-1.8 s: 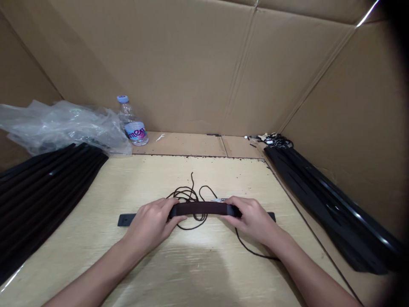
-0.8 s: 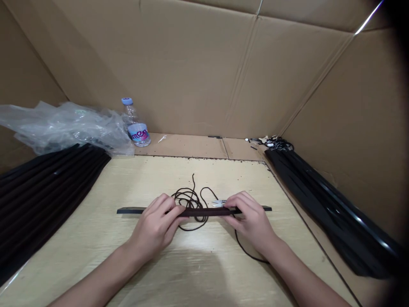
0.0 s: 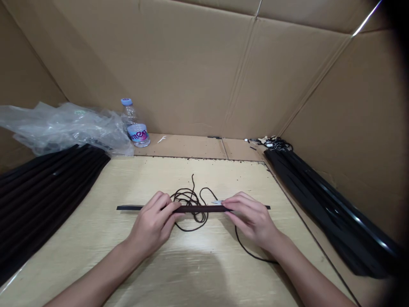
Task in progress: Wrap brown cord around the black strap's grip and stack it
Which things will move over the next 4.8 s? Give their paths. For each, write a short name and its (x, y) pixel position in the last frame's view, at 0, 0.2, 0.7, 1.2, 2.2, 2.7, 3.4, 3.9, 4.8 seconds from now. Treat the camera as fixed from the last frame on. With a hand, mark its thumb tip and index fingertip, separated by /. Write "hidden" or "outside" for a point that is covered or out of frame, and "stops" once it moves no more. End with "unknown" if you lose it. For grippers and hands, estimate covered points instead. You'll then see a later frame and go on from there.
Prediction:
black strap with brown cord-wrapped grip: (196, 209) (197, 209) (196, 208) (197, 212) (199, 223) stops
left hand: (179, 212)/(183, 208) (179, 212)/(183, 208) (182, 212)/(185, 207) (184, 218)/(188, 212) (196, 226)/(199, 221) (195, 227)/(201, 220) (197, 228)/(199, 224) (196, 228)/(197, 225) (196, 225)/(193, 229)
right hand: (230, 214)/(222, 209) (230, 212)/(222, 209) (227, 210)/(222, 209) (223, 216)/(219, 213) (206, 229)/(203, 222) (211, 229)/(206, 225) (208, 229)/(205, 227) (207, 231)/(203, 226) (208, 228)/(207, 223)

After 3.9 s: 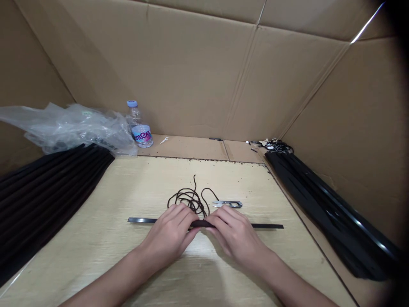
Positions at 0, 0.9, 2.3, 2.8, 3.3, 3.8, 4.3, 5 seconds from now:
black strap with brown cord-wrapped grip: (204, 223) (202, 222) (201, 223) (197, 224) (198, 219) (205, 219) (219, 214) (222, 219)
left hand: (197, 227)/(199, 224) (197, 224)/(194, 227) (199, 226)/(199, 225) (199, 226)/(196, 228) (184, 217)/(194, 210) (175, 215)/(187, 202) (175, 220)/(179, 220) (183, 226)/(186, 224)
right hand: (208, 229)/(205, 225) (210, 227)/(208, 222) (212, 226)/(209, 223) (207, 229)/(208, 223) (210, 227)/(207, 218) (224, 225)/(223, 219) (229, 215)/(222, 210) (232, 218)/(225, 219)

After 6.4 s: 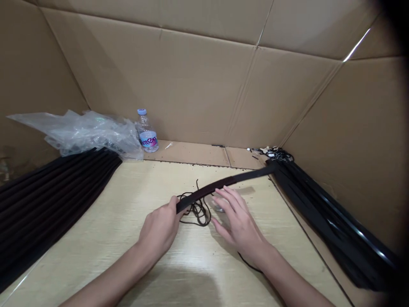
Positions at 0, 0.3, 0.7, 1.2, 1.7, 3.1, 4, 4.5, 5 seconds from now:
black strap with brown cord-wrapped grip: (213, 187) (198, 169) (191, 167) (84, 198) outside outside outside hidden hidden
left hand: (183, 208)/(179, 208) (181, 196)/(175, 203) (178, 204)/(167, 208) (52, 265)/(61, 250) outside outside outside outside outside
right hand: (217, 217)/(213, 200) (219, 218)/(215, 199) (222, 213)/(219, 202) (223, 210)/(221, 203) (222, 211)/(221, 203) (223, 211)/(222, 204) stops

